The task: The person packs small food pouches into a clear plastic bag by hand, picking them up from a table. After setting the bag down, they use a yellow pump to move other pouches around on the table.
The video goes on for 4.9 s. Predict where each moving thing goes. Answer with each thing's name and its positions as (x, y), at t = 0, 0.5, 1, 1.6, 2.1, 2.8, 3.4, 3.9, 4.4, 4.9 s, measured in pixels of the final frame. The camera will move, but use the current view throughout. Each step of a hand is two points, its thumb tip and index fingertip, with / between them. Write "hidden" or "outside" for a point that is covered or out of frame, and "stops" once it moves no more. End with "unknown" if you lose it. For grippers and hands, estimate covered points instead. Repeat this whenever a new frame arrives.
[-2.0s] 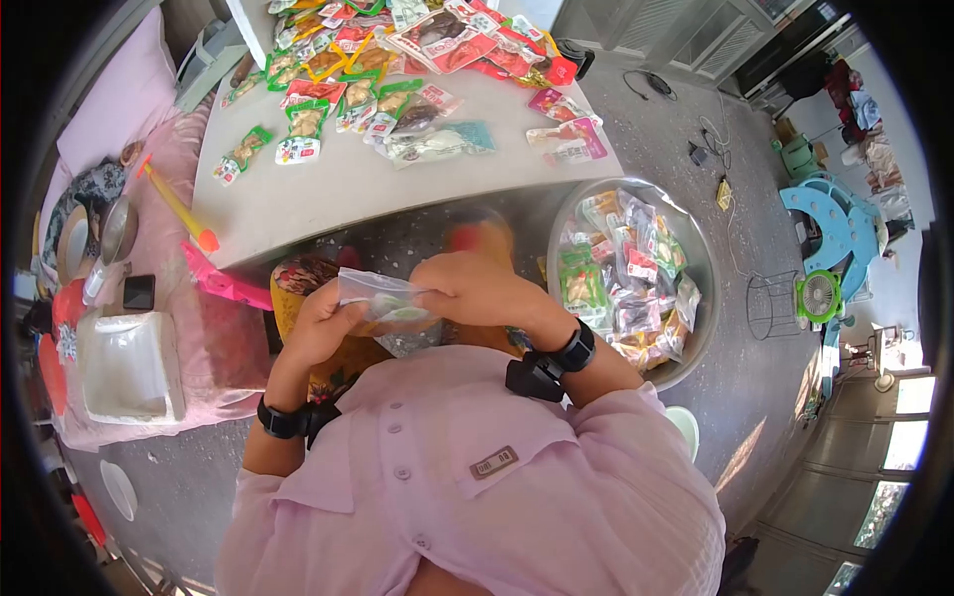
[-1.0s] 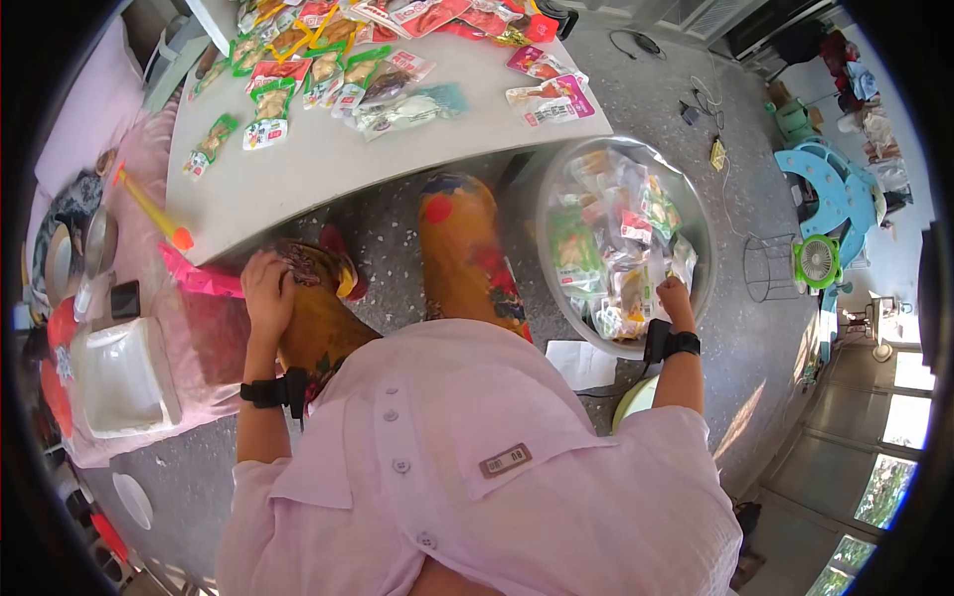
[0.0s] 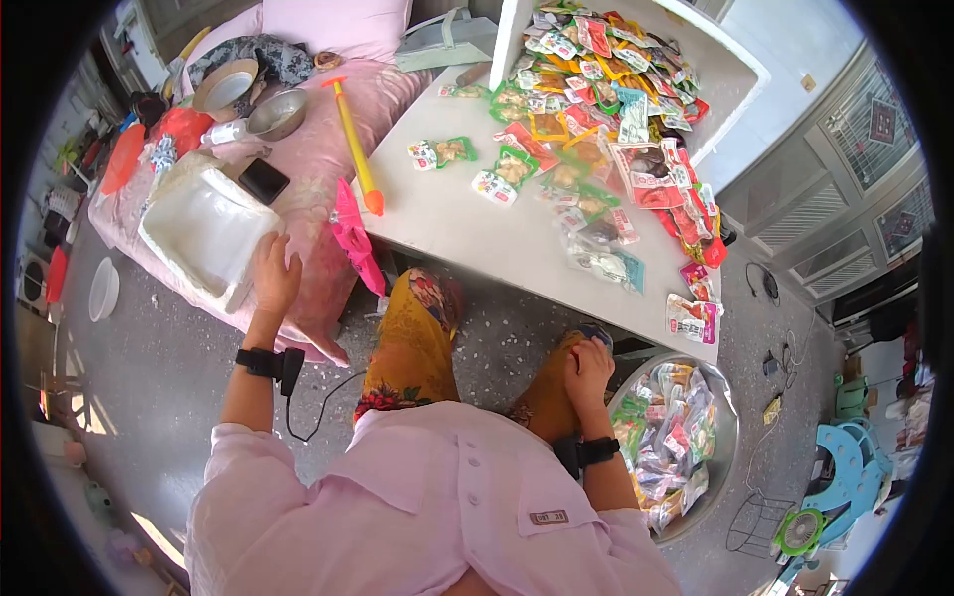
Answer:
clear plastic zip bag: hidden (214, 243) (226, 212) (476, 274) (475, 269) (488, 237) (474, 226) (476, 229) (455, 242) (454, 242)
teal and white snack pouch: (605, 264) (605, 264) (605, 264) (605, 264) (605, 264) (605, 264) (630, 262) (638, 264) stops
left hand: (292, 256)/(285, 236) (227, 261)/(221, 253) (216, 234)/(217, 237) (453, 280)/(453, 279) (464, 287)/(464, 281) (499, 281)/(497, 279) (493, 268)/(489, 266) (507, 277)/(503, 278) (502, 281)/(497, 283) (506, 286)/(498, 283)
right hand: (573, 357)/(576, 351) (574, 358)/(575, 350) (573, 356)/(575, 349) (520, 298)/(512, 293) (517, 297)/(512, 295) (515, 269)/(517, 267) (632, 278)/(629, 271) (544, 271)/(544, 264) (509, 273)/(502, 272) (512, 272)/(505, 273)

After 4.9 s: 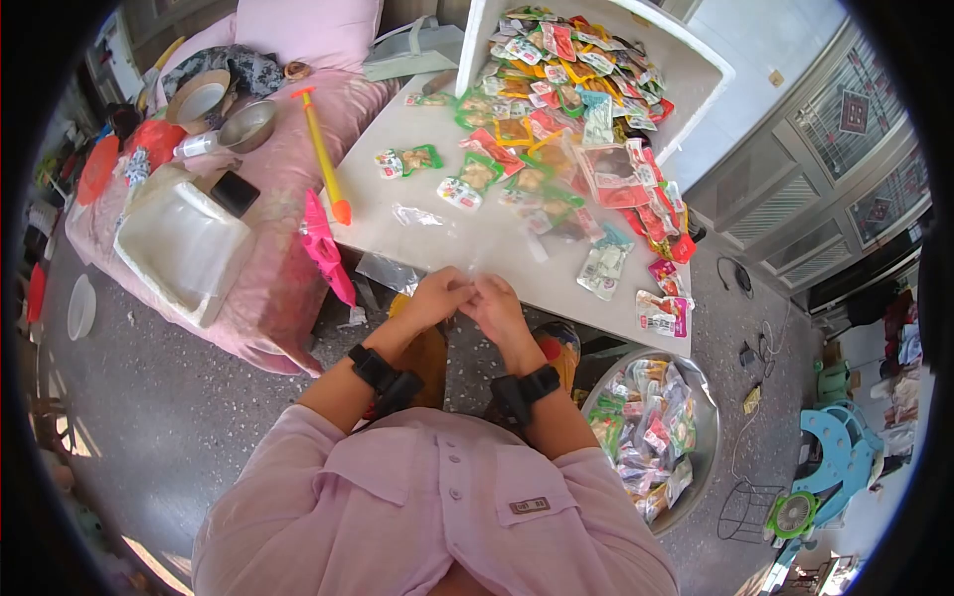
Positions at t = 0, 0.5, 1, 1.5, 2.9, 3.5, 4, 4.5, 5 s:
clear plastic zip bag: (420, 249) (421, 249) (414, 252) (413, 256) (432, 232) (440, 221) stops
green and white snack pouch: (552, 207) (552, 207) (552, 207) (552, 207) (552, 207) (553, 204) (563, 236) (510, 268) (490, 255)
left hand: (473, 289)/(465, 287) (467, 289)/(459, 288) (461, 293)/(457, 290) (462, 293)/(455, 294) (437, 266)/(440, 254) (452, 260)/(449, 255) (449, 261)/(449, 257) (456, 257)/(452, 258) (459, 264)/(459, 259)
right hand: (478, 276)/(472, 277) (471, 277)/(465, 279) (469, 280)/(463, 281) (467, 283)/(460, 285) (486, 255)/(487, 255) (535, 219)/(567, 205) (583, 240)/(584, 232) (537, 263)/(533, 257) (508, 249)/(506, 244)

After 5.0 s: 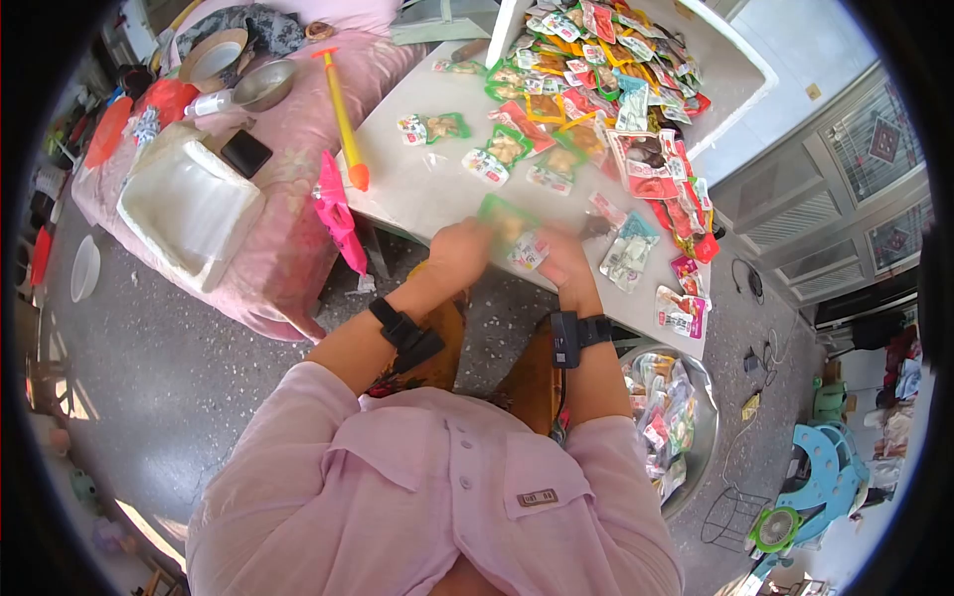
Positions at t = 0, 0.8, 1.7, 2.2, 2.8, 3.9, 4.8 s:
clear plastic zip bag: (465, 201) (465, 202) (446, 194) (447, 197) stops
green and white snack pouch: (514, 234) (461, 199) (441, 186) (440, 188) (440, 189) (437, 187) (430, 195)
green and white snack pouch: (496, 153) (496, 153) (499, 148) (510, 195) (516, 223) (482, 225) (476, 226)
left hand: (482, 241)/(482, 236) (477, 239)/(477, 236) (470, 243)/(469, 237) (469, 242)/(467, 238) (461, 219)/(461, 214) (468, 228)/(464, 228) (483, 231)/(481, 229)
right hand: (534, 230)/(532, 224) (501, 217)/(498, 214) (475, 179)/(486, 162) (497, 197)/(526, 186) (506, 244)/(514, 219) (481, 240)/(496, 212) (490, 224)/(481, 215)

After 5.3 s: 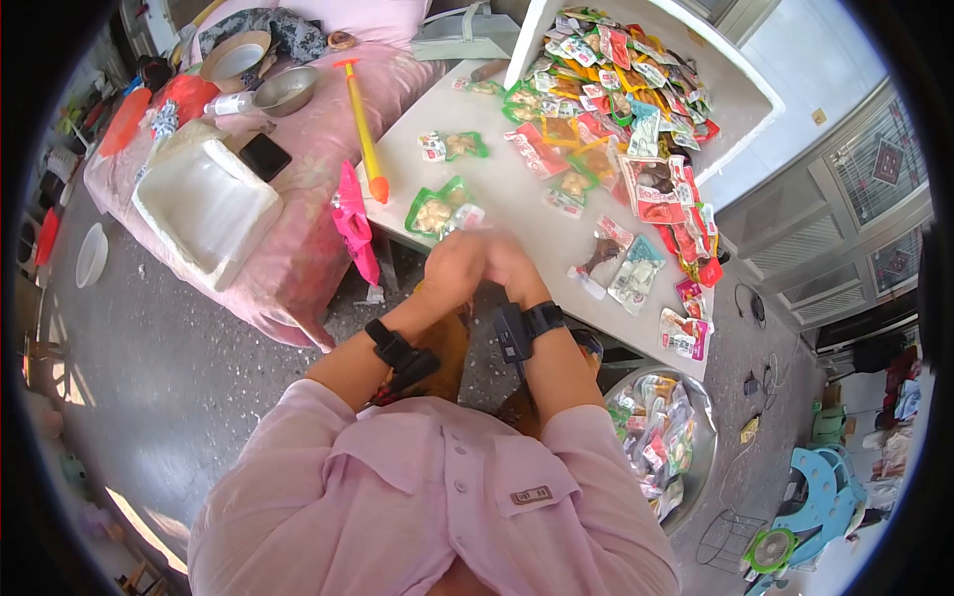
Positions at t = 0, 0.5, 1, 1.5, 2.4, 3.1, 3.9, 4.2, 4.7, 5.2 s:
clear plastic zip bag: (450, 216) (453, 211) (442, 206) (447, 209) (449, 216) (439, 224) (441, 218) (442, 216) (457, 227) (483, 196)
green and white snack pouch: (572, 189) (572, 189) (562, 191) (567, 244) (505, 259) (445, 233) hidden hidden hidden hidden
left hand: (480, 251)/(483, 243) (483, 253)/(482, 248) (478, 250)/(477, 245) (482, 240)/(484, 231) (470, 239)/(468, 233) (474, 269)/(472, 264) (469, 264)/(472, 257) (472, 269)/(474, 252) (436, 269)/(441, 257) (437, 144)/(432, 149)
right hand: (468, 229)/(462, 227) (578, 213)/(588, 213) (575, 207)/(577, 201) (604, 245)/(602, 244) (535, 253)/(530, 251) (479, 271)/(477, 259) (482, 231)/(476, 223) (474, 233)/(468, 229) (514, 255)/(517, 234) (560, 169)/(555, 164)

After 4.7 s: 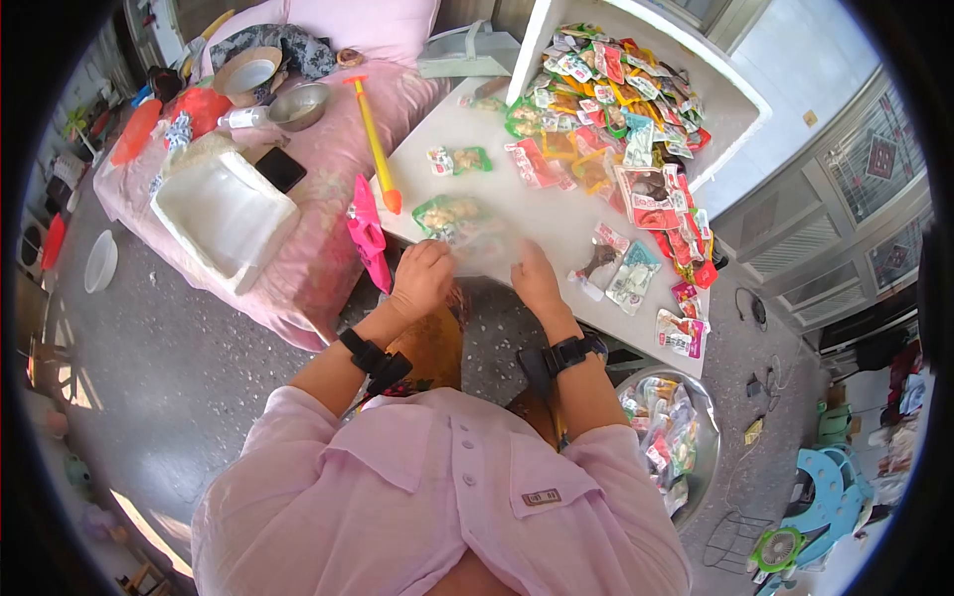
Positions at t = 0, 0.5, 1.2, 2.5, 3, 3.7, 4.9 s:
clear plastic zip bag: (467, 234) (489, 206) (554, 264) (668, 446) (686, 418) (679, 396) hidden
left hand: (447, 272)/(452, 261) (448, 161)/(444, 165) (498, 222)/(498, 222) (454, 301)/(458, 294) (453, 302)/(458, 294) (450, 301)/(453, 292) (400, 207)/(377, 185)
right hand: (517, 260)/(520, 241) (556, 181)/(552, 176) (596, 264)/(595, 259) (658, 467)/(658, 471) (674, 427)/(674, 426) (613, 369)/(613, 365) (570, 352)/(572, 345)

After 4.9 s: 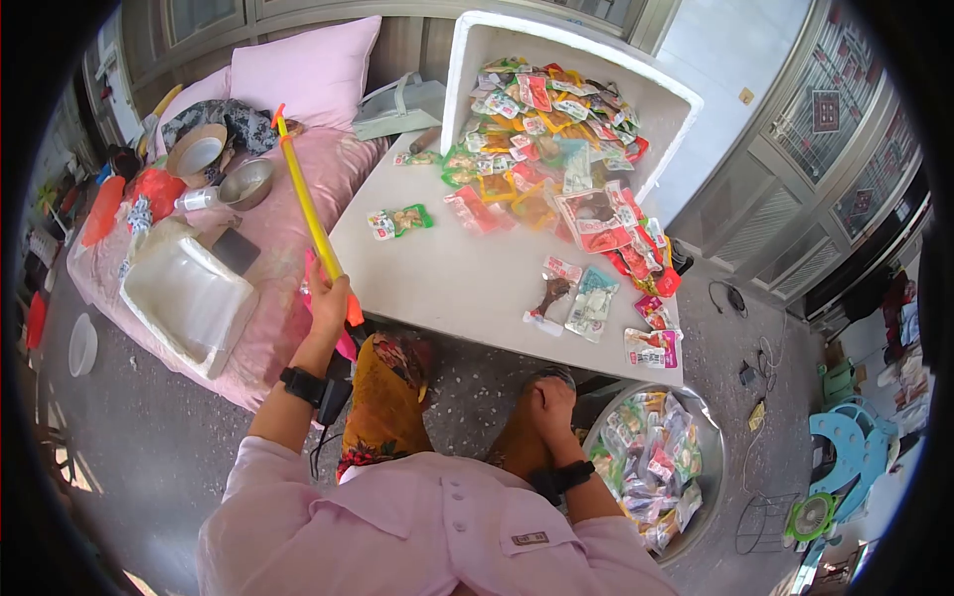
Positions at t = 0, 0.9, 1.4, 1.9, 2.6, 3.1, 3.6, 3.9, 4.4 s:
yellow pump with orange ends: (310, 213) (520, 224) (535, 178) (538, 214) (549, 247) (537, 246) (515, 312) (575, 292) (548, 290)
left hand: (344, 279)/(321, 260) (485, 370)/(485, 333) (424, 355)/(426, 343) stops
right hand: (538, 391)/(539, 385) (513, 277)/(527, 255) (530, 199)/(534, 186) (535, 267)/(545, 246) (542, 317)/(555, 292) (532, 305)/(542, 284) (518, 384)/(530, 361) (563, 357)/(576, 335) (543, 360)/(554, 339)

